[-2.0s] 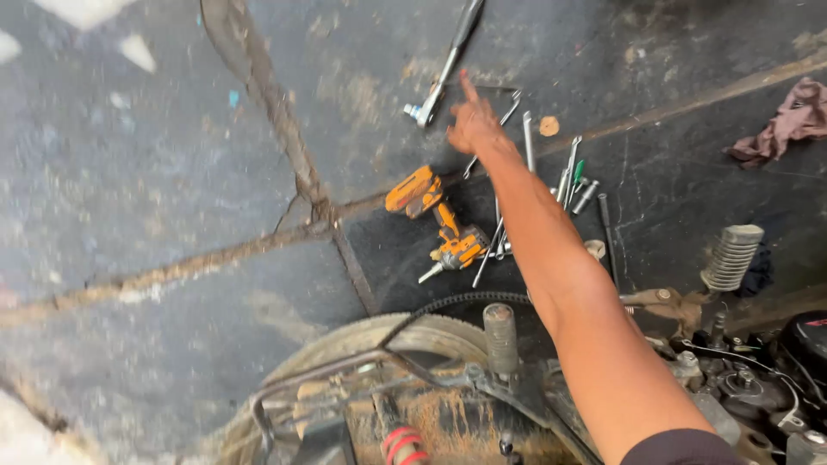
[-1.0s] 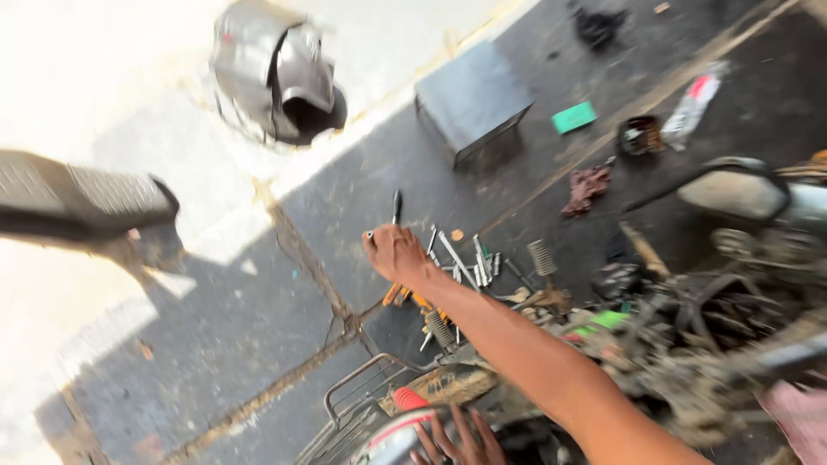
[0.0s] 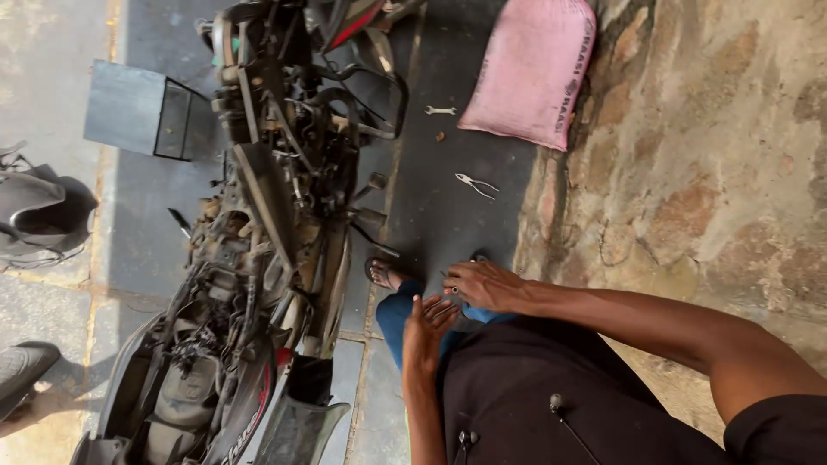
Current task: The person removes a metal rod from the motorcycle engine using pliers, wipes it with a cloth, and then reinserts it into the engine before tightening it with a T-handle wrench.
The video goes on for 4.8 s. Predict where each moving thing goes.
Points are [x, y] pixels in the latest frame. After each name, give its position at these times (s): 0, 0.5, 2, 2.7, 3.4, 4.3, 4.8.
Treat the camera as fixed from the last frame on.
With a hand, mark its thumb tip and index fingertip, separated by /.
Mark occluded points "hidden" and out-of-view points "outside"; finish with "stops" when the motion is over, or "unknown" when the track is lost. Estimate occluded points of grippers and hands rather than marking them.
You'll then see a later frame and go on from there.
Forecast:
long thin metal rod: hidden [392, 194] [349, 129] stops
metal pliers: [476, 185] [476, 185] [460, 182] [455, 181] [395, 143] [388, 137] [387, 134]
left hand: [412, 298]/[434, 295] [401, 201]/[406, 201] [349, 129]/[351, 124] stops
right hand: [454, 296]/[447, 288] [444, 204]/[433, 199] [452, 174]/[456, 162] [452, 183]/[445, 187] [385, 147]/[388, 139] [382, 143]/[386, 141] [382, 141]/[387, 144]

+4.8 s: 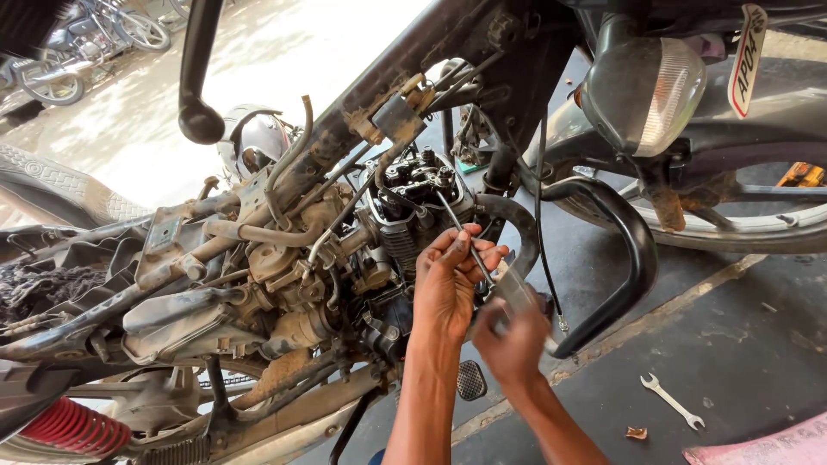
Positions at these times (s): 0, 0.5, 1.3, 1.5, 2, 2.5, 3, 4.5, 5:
long thin metal rod: [465, 238] [464, 235] [461, 235] [462, 239] [457, 241] [455, 233] [455, 238] [452, 236] [506, 285]
metal pliers: [513, 294] [530, 333] [527, 339] [499, 301] [495, 290] [514, 327] [498, 302] [478, 281] [577, 454]
left hand: [461, 231]/[474, 229] [462, 230]/[474, 227] [458, 231]/[471, 227] [457, 230]/[470, 226] [454, 230]/[468, 227] [449, 223]/[461, 220] [447, 223]/[460, 219] [442, 221]/[459, 216] [512, 285]/[520, 295]
right hand: [497, 300]/[499, 312] [500, 299]/[515, 305] [498, 301]/[516, 302] [489, 301]/[500, 296] [491, 303]/[507, 299] [493, 299]/[506, 303] [483, 288]/[497, 282] [476, 292]/[488, 289] outside

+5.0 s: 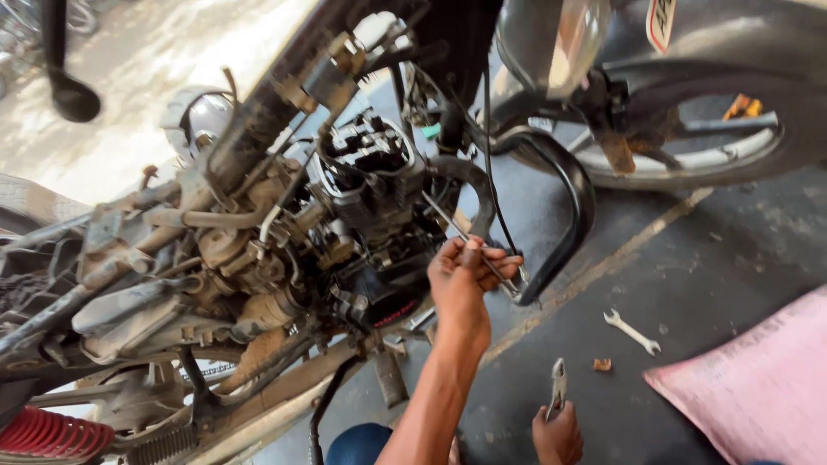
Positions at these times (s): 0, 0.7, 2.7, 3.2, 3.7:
long thin metal rod: [470, 242] [539, 416] hidden hidden hidden
metal pliers: [557, 391] [556, 414] [556, 414] hidden hidden
left hand: [474, 241]/[483, 249] [539, 445]/[530, 432] unknown
right hand: [541, 406]/[556, 409] outside outside outside outside

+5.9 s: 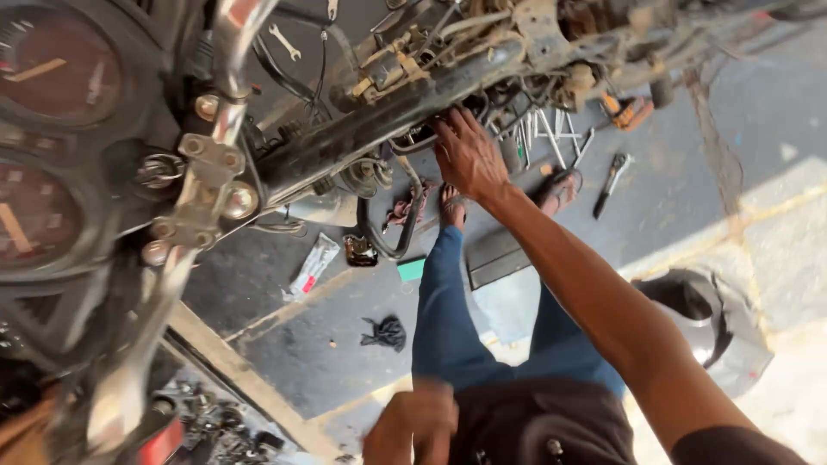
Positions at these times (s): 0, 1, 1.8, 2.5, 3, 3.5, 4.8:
small metal rocker arm: hidden hidden [422, 130] [527, 311] [554, 361] [561, 359] [389, 309]
left hand: [443, 355]/[448, 346] [370, 118]/[367, 109] [384, 174]/[387, 168] [511, 322]/[512, 316] [542, 356]/[546, 356] [549, 358]/[552, 347] [397, 309]/[385, 302]
right hand: [434, 143]/[429, 121] [412, 113]/[393, 102] [426, 134]/[414, 127] [533, 303]/[537, 302] [564, 363]/[571, 369] [566, 365]/[576, 367] [409, 177]/[414, 162]

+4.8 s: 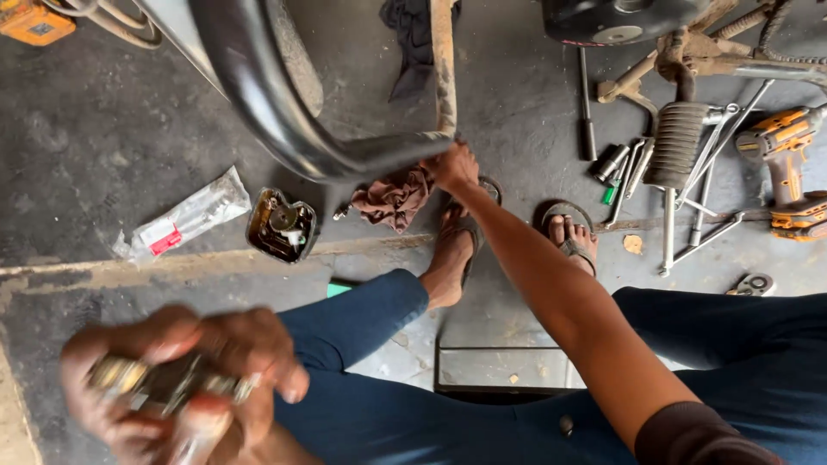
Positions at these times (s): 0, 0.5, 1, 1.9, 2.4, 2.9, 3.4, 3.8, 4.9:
small metal rocker arm: [171, 382] [144, 401] [261, 445] outside outside outside outside outside outside
black cloth: [413, 39] [413, 39] [515, 242] outside outside outside outside outside outside
left hand: [208, 396]/[176, 340] [206, 387]/[169, 362] outside/[301, 393] outside outside outside outside outside outside
right hand: [424, 156]/[443, 139] [434, 109]/[429, 97] [542, 153]/[532, 161] outside outside outside outside outside outside

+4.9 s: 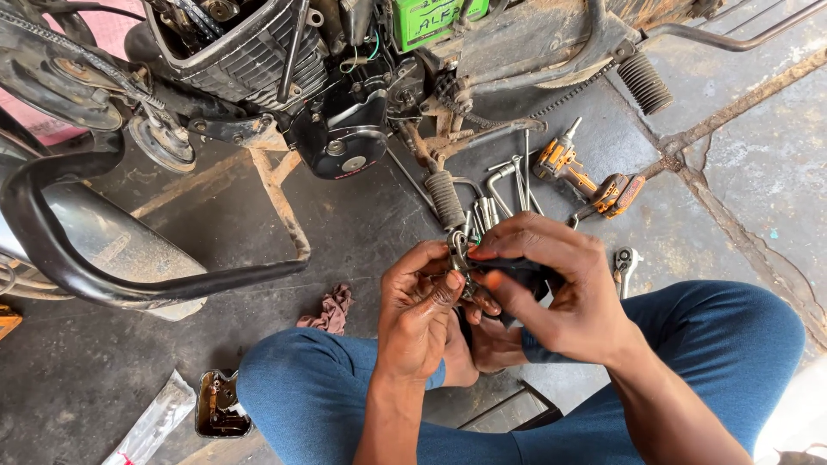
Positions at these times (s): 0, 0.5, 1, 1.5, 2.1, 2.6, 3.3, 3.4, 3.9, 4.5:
small metal rocker arm: [460, 258] [466, 260] [477, 261] [471, 248] [474, 254] [512, 308] [521, 255] [516, 246] [490, 232] [489, 246]
black cloth: [519, 278] [531, 285] [508, 277] [503, 274] [504, 281] [534, 360] hidden hidden hidden hidden
left hand: [455, 273]/[464, 254] [468, 284]/[469, 255] [488, 275]/[475, 236] [480, 269]/[473, 229] [483, 275]/[479, 234] [525, 335]/[517, 284] [516, 279]/[502, 232] [511, 271]/[501, 225] [495, 241]/[512, 238] [480, 242]/[482, 250]
right hand: [495, 277]/[483, 255] [493, 271]/[489, 256] [491, 254]/[489, 243] [492, 262]/[490, 246] [494, 266]/[499, 247] [539, 306]/[546, 280] [534, 288]/[528, 267] [527, 275]/[533, 253] [505, 258]/[513, 232] [509, 262]/[505, 244]

